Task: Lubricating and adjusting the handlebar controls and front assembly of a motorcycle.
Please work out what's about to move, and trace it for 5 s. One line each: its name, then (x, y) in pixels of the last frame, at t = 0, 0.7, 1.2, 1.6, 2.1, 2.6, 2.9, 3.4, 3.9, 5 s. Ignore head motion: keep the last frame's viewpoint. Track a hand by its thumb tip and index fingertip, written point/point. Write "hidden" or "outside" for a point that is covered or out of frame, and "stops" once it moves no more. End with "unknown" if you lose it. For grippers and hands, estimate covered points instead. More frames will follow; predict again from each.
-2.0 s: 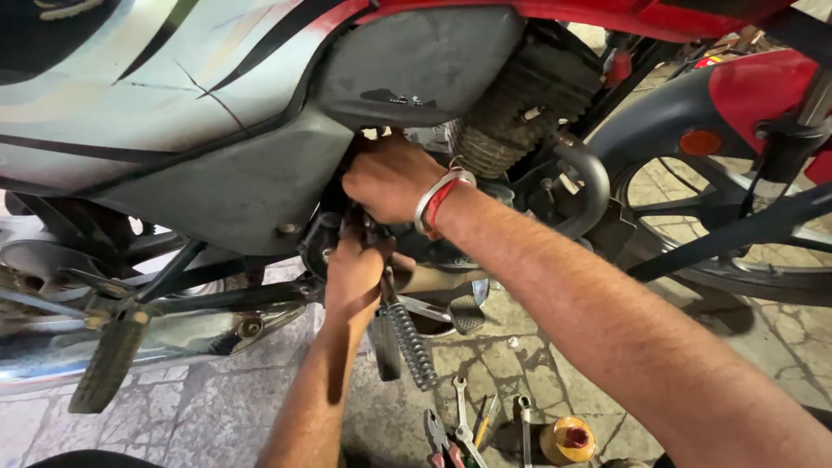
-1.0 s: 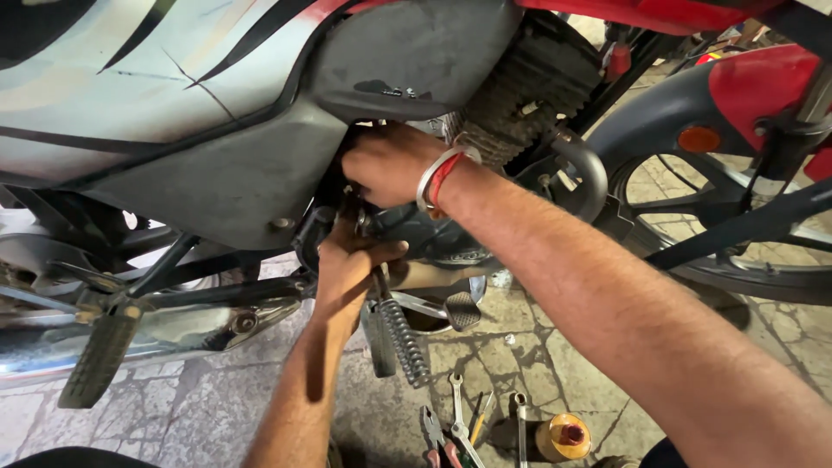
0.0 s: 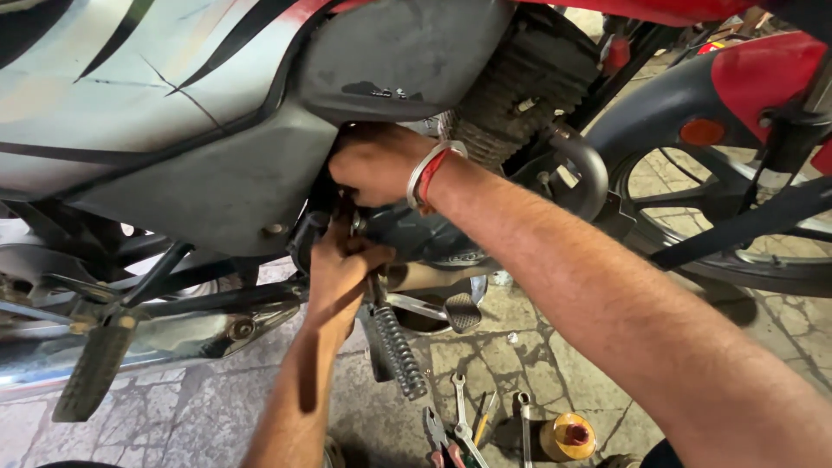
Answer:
kick-start lever with ribbed rubber grip: (389, 330) (389, 330) (389, 330) (418, 358) (459, 223) stops
left hand: (387, 255)/(370, 214) (373, 244)/(357, 207) (361, 252)/(336, 213) (314, 232)/(330, 241) (314, 238)/(304, 232) (278, 248)/(323, 233) (279, 246)/(311, 231) (286, 249)/(342, 235) (284, 251)/(339, 239) (295, 258)/(330, 231)
right hand: (359, 191)/(352, 180) (364, 182)/(362, 172) (393, 212)/(402, 203) (409, 410)/(379, 343) (497, 144)/(521, 142) (497, 153)/(505, 158) (499, 159)/(506, 170) (356, 219)/(347, 204) (339, 217)/(340, 189) (354, 215)/(343, 200)

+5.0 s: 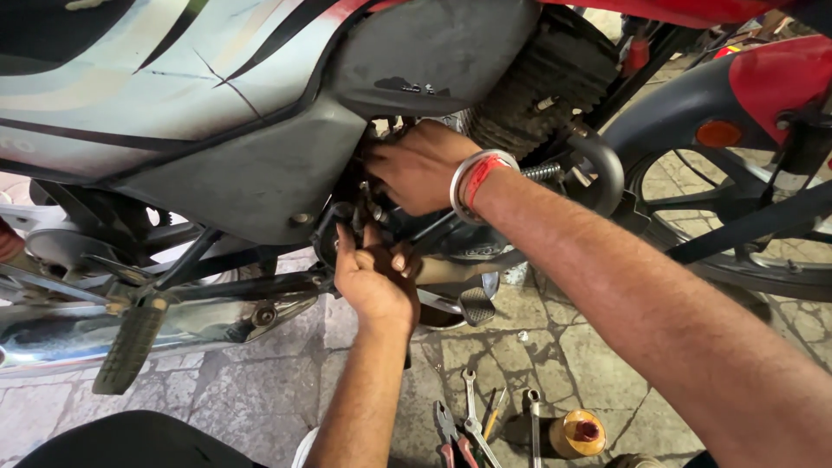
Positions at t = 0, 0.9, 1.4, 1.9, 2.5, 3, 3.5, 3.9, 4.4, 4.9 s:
kick-start lever with ribbed rubber grip: (510, 179) (510, 179) (510, 179) (510, 179) (510, 179) (510, 179) (510, 179) (510, 179) (537, 270) (460, 447)
red-handled pliers: (451, 438) (451, 438) (451, 438) (451, 438) (451, 438) (451, 438) (451, 438) (451, 438) (451, 438) outside
left hand: (335, 227)/(368, 202) (329, 222)/(364, 210) (338, 217)/(376, 204) (340, 214)/(368, 190) (349, 235)/(352, 221) (337, 256)/(325, 258) (224, 25)/(250, 31) (517, 138)/(495, 126) (570, 281)/(556, 210) (500, 416)/(470, 387)
right hand: (391, 187)/(380, 173) (383, 170)/(377, 167) (376, 177)/(379, 176) (376, 181)/(375, 175) (382, 229)/(386, 213) (366, 242)/(370, 217) (429, 333)/(417, 320) (562, 381)/(560, 367) outside/(485, 440) outside/(480, 446)

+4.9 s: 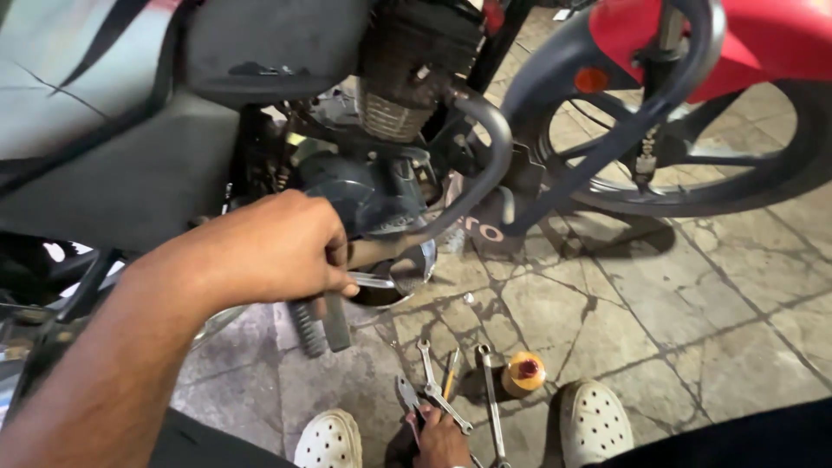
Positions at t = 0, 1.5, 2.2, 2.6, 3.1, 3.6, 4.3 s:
kick-start lever with ribbed rubber grip: (299, 306) (220, 358) (213, 383) (212, 383) (222, 353) (260, 319) (261, 329)
red-handled pliers: (415, 408) (379, 211) (391, 210) (399, 203) (440, 257) (434, 396) (439, 373)
left hand: (351, 291)/(326, 281) (338, 270)/(302, 259) (361, 243)/(317, 239) (357, 241)/(316, 240) (350, 238)/(313, 237) (327, 228)/(313, 221) (339, 245)/(303, 238)
right hand: (417, 447)/(435, 410) (392, 223)/(363, 206) (430, 211)/(397, 209) (437, 202)/(412, 196) (466, 285)/(443, 283) (450, 409)/(460, 423) (392, 186)/(396, 182)

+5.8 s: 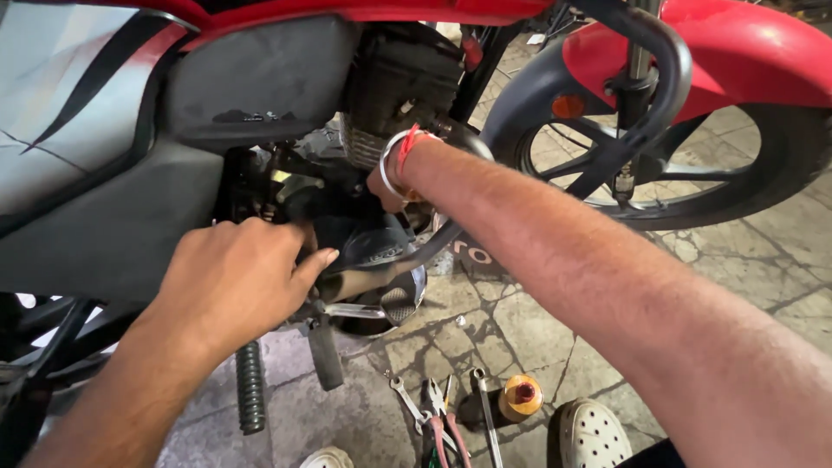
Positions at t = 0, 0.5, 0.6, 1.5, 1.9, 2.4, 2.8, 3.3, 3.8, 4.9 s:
kick-start lever with ribbed rubber grip: (248, 368) (242, 366) (238, 365) (245, 360) (242, 352) (247, 348) (247, 354) (248, 352) (250, 354) (226, 310)
left hand: (327, 259)/(293, 265) (315, 264)/(287, 264) (312, 262)/(285, 262) (321, 265)/(286, 266) (320, 261)/(286, 262) (326, 263)/(291, 262) (327, 267)/(292, 266) (328, 268)/(293, 267) (331, 274)/(296, 273) (332, 265)/(305, 242)
right hand: (395, 207)/(399, 198) (398, 201)/(396, 194) (391, 192)/(386, 189) (409, 196)/(388, 187) (397, 196)/(387, 184) (416, 191)/(392, 180) (402, 198)/(393, 186) (410, 200)/(392, 193) (419, 190)/(403, 178) (491, 427)/(505, 417)

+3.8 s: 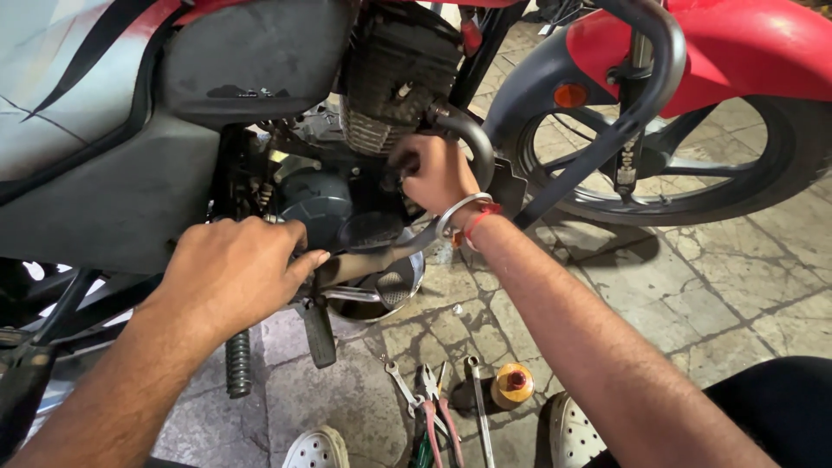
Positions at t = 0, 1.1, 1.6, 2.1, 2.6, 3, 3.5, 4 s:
kick-start lever with ribbed rubber grip: (238, 344) (209, 300) (231, 303) (239, 294) (249, 299) (290, 288) (342, 185) (280, 150)
red-handled pliers: (433, 404) (433, 404) (433, 404) (456, 376) (387, 358) stops
yellow oil bottle with red nozzle: (512, 385) (512, 385) (512, 385) (512, 385) (512, 385) (512, 385) (512, 385) (473, 375)
green-handled screwdriver: (428, 423) (428, 423) (428, 423) (428, 423) (428, 423) (411, 466) (424, 356) (490, 353)
left hand: (321, 260)/(283, 259) (320, 251)/(290, 229) (329, 255)/(290, 240) (337, 256)/(298, 231) (348, 256)/(309, 236) (362, 220)/(333, 224) (364, 158)/(342, 176) (387, 91)/(373, 71)
right hand: (407, 174)/(391, 162) (477, 410)/(491, 399) (491, 397)/(501, 395) (460, 410)/(487, 382) (446, 416)/(441, 407) (422, 432)/(414, 419) (427, 323)/(446, 312) (476, 353)/(497, 349)

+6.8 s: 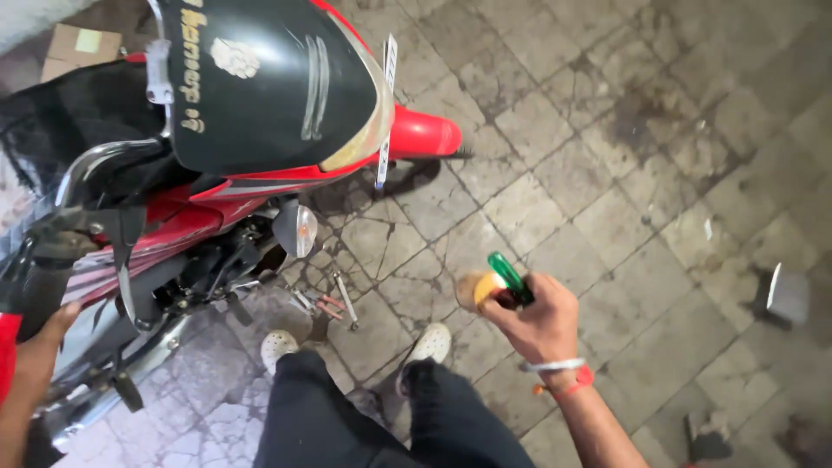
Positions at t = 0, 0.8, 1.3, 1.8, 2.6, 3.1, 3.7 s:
yellow oil bottle with red nozzle: (482, 290) (413, 72) outside outside outside (17, 224) (27, 220)
green-handled screwdriver: (511, 279) outside outside outside outside outside outside
motorcycle handlebar and headlight assembly: (159, 78) (96, 86) (57, 91) (80, 142) (5, 210) (83, 203) (81, 190)
right hand: (488, 300)/(521, 301) (425, 17)/outside outside outside (4, 223)/outside (17, 213)/outside (36, 205)/outside

